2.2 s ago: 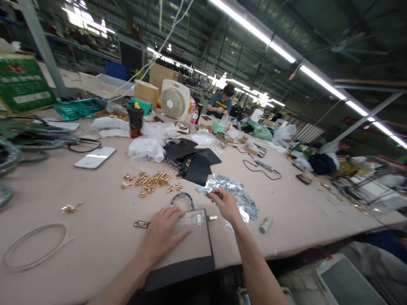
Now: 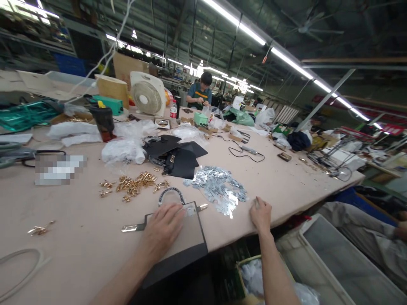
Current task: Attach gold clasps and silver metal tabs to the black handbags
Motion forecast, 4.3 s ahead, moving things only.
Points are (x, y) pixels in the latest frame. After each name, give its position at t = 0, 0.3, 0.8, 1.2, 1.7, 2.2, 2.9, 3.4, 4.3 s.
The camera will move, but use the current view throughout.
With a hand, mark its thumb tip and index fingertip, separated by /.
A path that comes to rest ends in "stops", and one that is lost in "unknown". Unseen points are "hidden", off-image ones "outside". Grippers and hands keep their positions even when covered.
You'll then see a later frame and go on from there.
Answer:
pale cylindrical pressing tool: (257, 206) (252, 204) (201, 208) (195, 208) (191, 202) (189, 197) (189, 204) (192, 206) (174, 212)
left hand: (179, 223)/(186, 212) (185, 222)/(194, 213) (187, 220)/(193, 213) (187, 219)/(190, 215) (192, 221)/(188, 203) (193, 222)/(188, 202) (192, 222)/(188, 204) (185, 222)/(185, 203) (168, 219)/(174, 213)
right hand: (252, 202)/(256, 197) (255, 196)/(252, 194) (214, 191)/(209, 201) (206, 198)/(200, 210) (200, 187)/(194, 199) (193, 178)/(191, 189) (197, 188)/(194, 201) (201, 192)/(196, 202) (191, 196)/(184, 209)

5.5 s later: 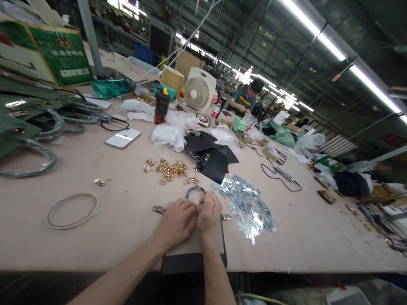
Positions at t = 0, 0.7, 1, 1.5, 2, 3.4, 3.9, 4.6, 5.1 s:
pale cylindrical pressing tool: (203, 208) (208, 206) (205, 206) (207, 214) (209, 216) (203, 207) (207, 213) (225, 231) (206, 228)
left hand: (196, 218)/(199, 216) (197, 218)/(203, 211) (198, 218)/(203, 213) (201, 228)/(204, 212) (201, 227)/(203, 212) (200, 227)/(202, 211) (199, 226)/(201, 212) (181, 216)/(184, 198) (181, 217)/(183, 211)
right hand: (208, 195)/(201, 205) (217, 185)/(211, 194) (210, 193)/(204, 204) (217, 196)/(209, 208) (223, 203)/(214, 216) (210, 187)/(203, 199) (213, 198)/(206, 212) (244, 220)/(234, 227) (225, 211)/(213, 221)

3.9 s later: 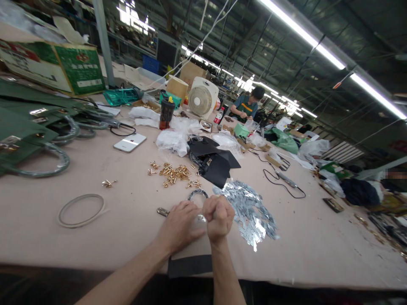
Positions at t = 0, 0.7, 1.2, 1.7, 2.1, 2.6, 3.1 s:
pale cylindrical pressing tool: (209, 215) (226, 235) (207, 230) (189, 227) (187, 218) (189, 208) (196, 215)
left hand: (201, 229)/(202, 216) (183, 218)/(186, 201) (183, 220)/(185, 214) (182, 218)/(186, 215) (183, 228)/(186, 215) (184, 233)/(185, 215) (184, 236)/(185, 217)
right hand: (214, 200)/(208, 215) (245, 224)/(235, 232) (226, 214)/(214, 224) (202, 220)/(189, 231) (201, 202)/(190, 211) (201, 185)/(193, 195) (209, 202)/(198, 213)

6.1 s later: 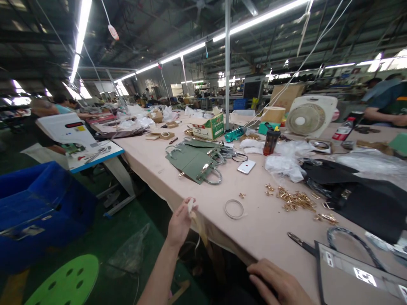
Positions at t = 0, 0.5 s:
strip of tape with tan backing: (192, 210) (181, 254)
left hand: (187, 205)/(196, 211) (169, 236)/(179, 248)
right hand: (253, 281)/(244, 277) (194, 254)/(189, 258)

